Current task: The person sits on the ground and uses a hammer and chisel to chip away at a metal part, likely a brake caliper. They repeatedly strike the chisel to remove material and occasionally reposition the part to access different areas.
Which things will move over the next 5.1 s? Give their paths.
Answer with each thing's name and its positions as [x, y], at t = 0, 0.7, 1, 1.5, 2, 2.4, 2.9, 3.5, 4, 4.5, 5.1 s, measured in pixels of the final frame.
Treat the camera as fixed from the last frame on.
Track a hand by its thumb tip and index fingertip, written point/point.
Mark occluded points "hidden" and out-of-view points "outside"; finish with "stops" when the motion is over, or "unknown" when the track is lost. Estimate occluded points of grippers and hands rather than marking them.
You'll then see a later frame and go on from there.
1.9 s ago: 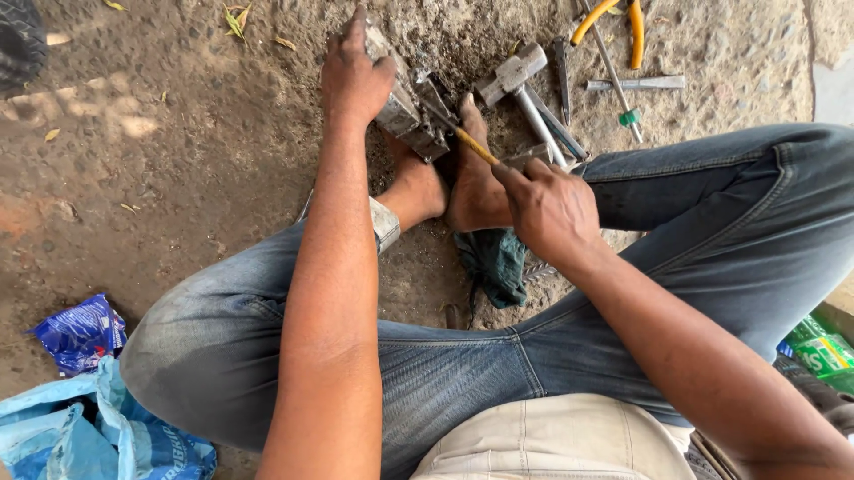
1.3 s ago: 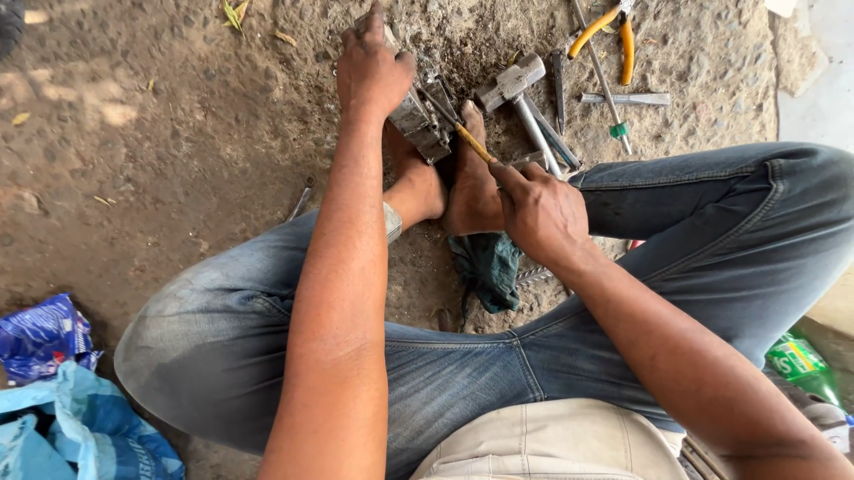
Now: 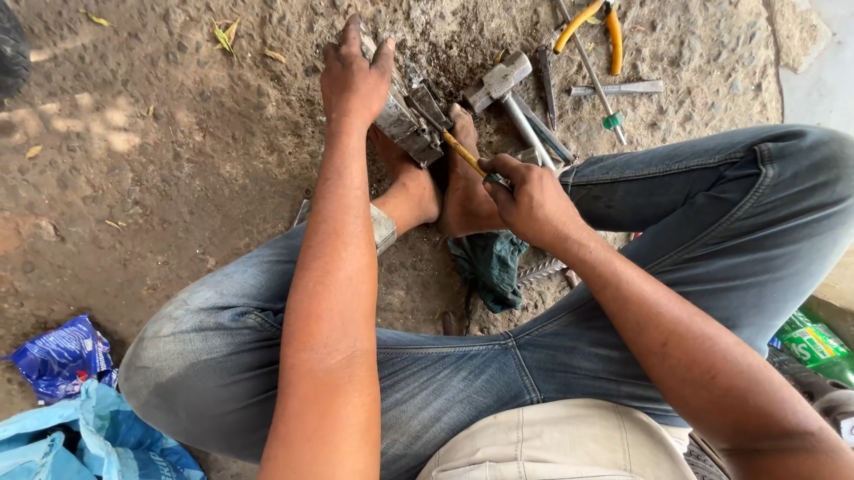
grey metal engine casing: [398, 105] [398, 109] [397, 109] [397, 112] [399, 111] [397, 110] [398, 112] [397, 112] [380, 91] stops
yellow screwdriver with dark green handle: [468, 157] [478, 174] [477, 172] [481, 173] [479, 174] [477, 178] [475, 164] [515, 122] [462, 152] stops
left hand: [384, 47]/[344, 20] [387, 40]/[345, 8] [387, 41]/[346, 12] [387, 48]/[352, 16] [388, 43]/[348, 10] [386, 44]/[347, 15] [390, 49]/[349, 21] [387, 55]/[340, 22] [443, 107]/[357, 122] [437, 103]/[356, 117] [436, 98]/[356, 125]
right hand: [488, 184]/[481, 162] [490, 192]/[492, 177] [493, 190]/[493, 180] [494, 192]/[491, 174] [493, 197]/[495, 179] [499, 203]/[501, 187] [491, 192]/[493, 169] [517, 159]/[513, 118] [487, 201]/[474, 159] [476, 191]/[466, 151] [476, 194]/[469, 159]

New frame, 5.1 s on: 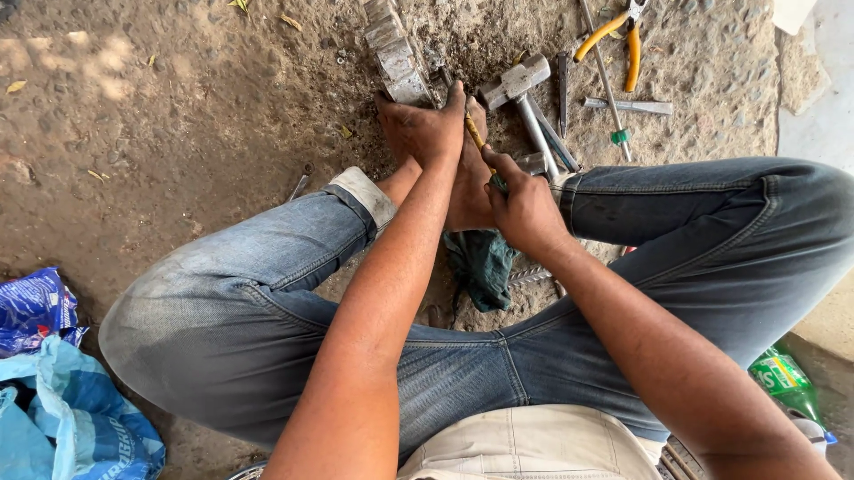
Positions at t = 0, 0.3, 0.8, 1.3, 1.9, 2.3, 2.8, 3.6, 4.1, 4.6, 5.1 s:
right hand: [492, 188]/[489, 152] [488, 193]/[488, 158] [488, 188]/[487, 151] [495, 192]/[493, 149] [496, 193]/[490, 149] [495, 195]/[489, 153] [503, 205]/[493, 160] [510, 201]/[500, 158] [511, 200]/[501, 162] [515, 190]/[505, 162] [513, 197]/[504, 161]

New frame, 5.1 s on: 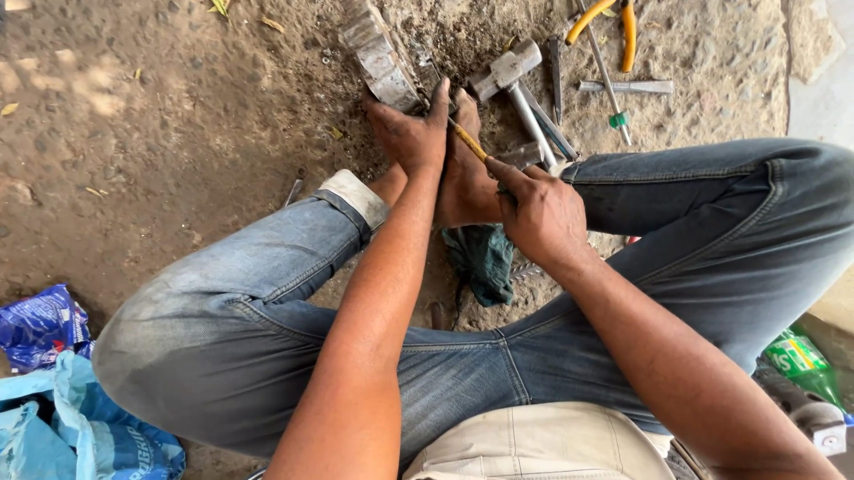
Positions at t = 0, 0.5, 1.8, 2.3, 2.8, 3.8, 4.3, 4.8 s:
grey metal engine casing: [390, 68] [391, 71] [395, 81] [399, 86] [399, 88] [395, 84] [396, 90] [386, 83]
yellow screwdriver with dark green handle: [476, 148] [481, 158] [491, 159] [494, 150] [474, 154] [495, 61] [508, 84] [501, 137]
left hand: [448, 94]/[365, 104] [452, 97]/[364, 98] [386, 27]/[374, 14] [385, 26]/[375, 20] [385, 28]/[376, 23] [382, 24]/[371, 10] [384, 27]/[380, 14] [353, 30]/[355, 16]
right hand: [506, 198]/[495, 162] [498, 196]/[490, 159] [519, 179]/[504, 180] [516, 185]/[504, 156] [498, 185]/[488, 166] [540, 55]/[521, 42] [549, 94]/[539, 81] [528, 150]/[517, 138]

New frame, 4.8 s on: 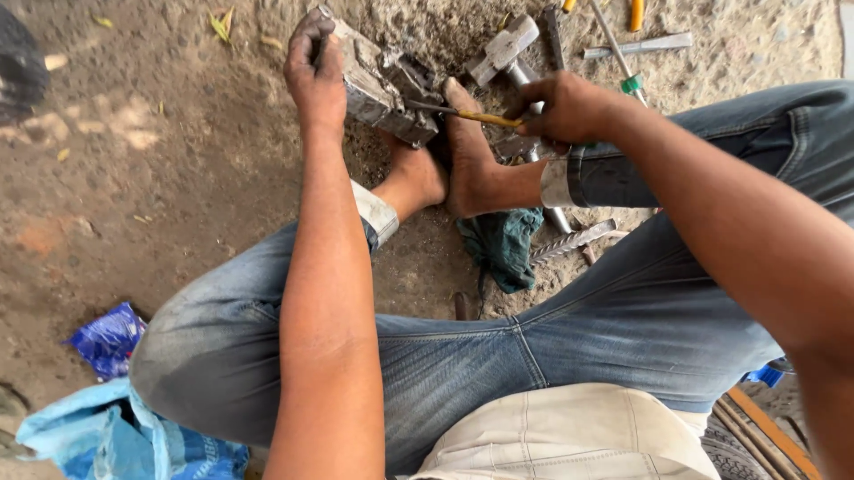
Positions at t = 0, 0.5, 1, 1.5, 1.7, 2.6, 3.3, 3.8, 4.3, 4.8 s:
grey metal engine casing: [376, 88] [375, 88] [383, 90] [385, 89] [387, 90] [396, 83] stops
yellow screwdriver with dark green handle: [495, 120] [470, 131] [466, 165] [466, 157] [472, 160] [474, 166] [471, 144] [483, 151] [497, 125] [495, 166]
left hand: [335, 44]/[335, 30] [330, 42]/[329, 31] [343, 39]/[341, 29] [347, 42]/[345, 32] [345, 40]/[343, 30] [365, 20]/[363, 16] [374, 26]/[362, 14] [369, 18]/[356, 2] [364, 20]/[351, 16] unknown
right hand: [524, 128]/[513, 118] [498, 148]/[490, 133] [488, 180]/[480, 166] [487, 187]/[480, 157] [492, 188]/[481, 161] [497, 197]/[482, 159] [498, 176]/[472, 150] [508, 182]/[488, 147] [503, 160]/[508, 122] [536, 204]/[507, 167]

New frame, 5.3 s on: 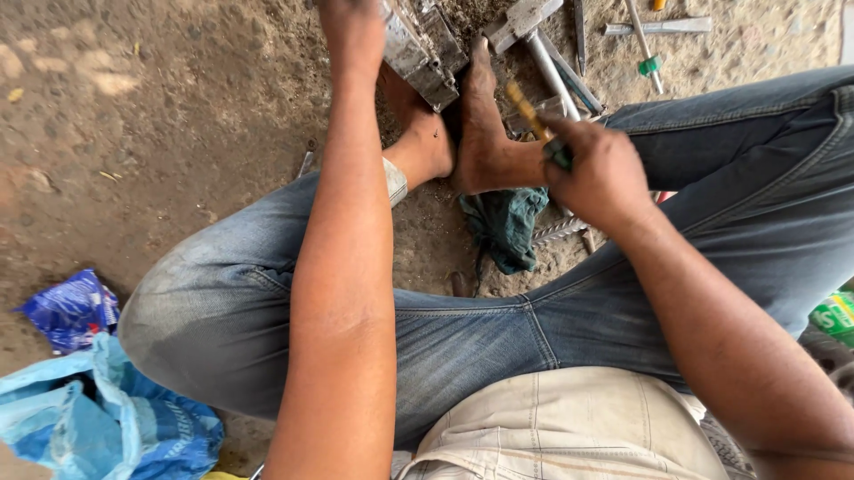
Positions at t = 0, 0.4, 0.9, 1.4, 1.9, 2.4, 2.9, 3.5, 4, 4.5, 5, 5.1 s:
grey metal engine casing: [415, 49] [410, 48] [410, 48] [410, 49] [411, 52] [401, 46] [376, 59] [383, 60] [387, 63] [375, 58] [370, 46] [371, 45]
yellow screwdriver with dark green handle: [528, 112] [544, 94] [530, 102] [497, 114] [480, 103] [505, 95] [488, 110] [501, 83] [508, 94] [491, 114] stops
left hand: outside [433, 125]/[435, 146] [299, 25]/[282, 21] [403, 25]/outside outside [375, 0]/outside [320, 51]/[319, 42] [316, 58]/[314, 62] [328, 44]/[308, 49] [369, 39]/[306, 56] [363, 37]/[343, 45] [363, 40]/[337, 54]
right hand: [551, 158]/[544, 117] [557, 148]/[561, 102] [547, 154]/[543, 112] [525, 154]/[513, 121] [504, 130]/[496, 110] [528, 130]/[526, 111] [514, 151]/[512, 129] [529, 126]/[525, 103] [518, 144]/[526, 109] [514, 154]/[513, 130] [515, 153]/[509, 122] [515, 152]/[510, 120]

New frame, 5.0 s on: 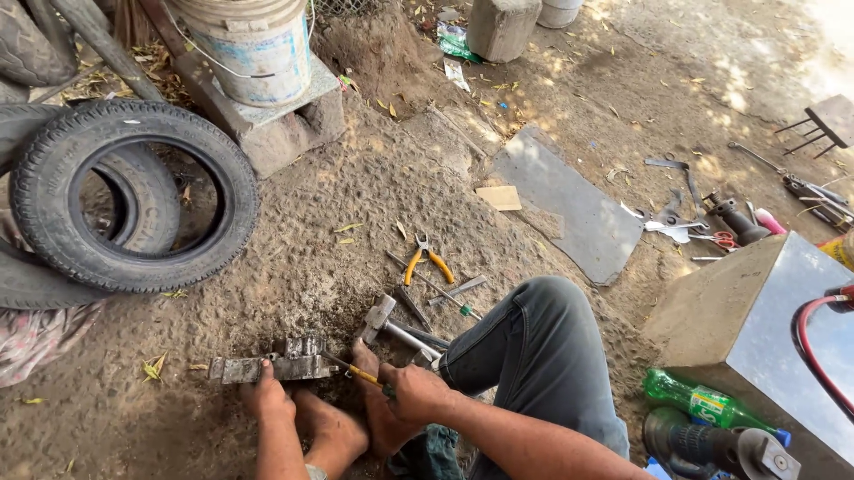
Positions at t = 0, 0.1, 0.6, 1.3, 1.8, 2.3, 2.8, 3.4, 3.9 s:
grey metal engine casing: [274, 364] [274, 363] [280, 368] [288, 360] [289, 363] [305, 348] stops
left hand: [266, 360]/[253, 371] [267, 362]/[249, 380] [275, 366]/[257, 359] [300, 355]/[257, 367] [294, 351]/[258, 369] [288, 342]/[285, 350] [289, 343]/[276, 361] stops
right hand: [397, 398]/[386, 377] [397, 397]/[386, 375] [403, 398]/[390, 379] [407, 403]/[396, 385] [407, 373]/[392, 366] [406, 400]/[393, 378] [399, 399]/[380, 379] [395, 408]/[379, 382] [391, 398]/[371, 376]

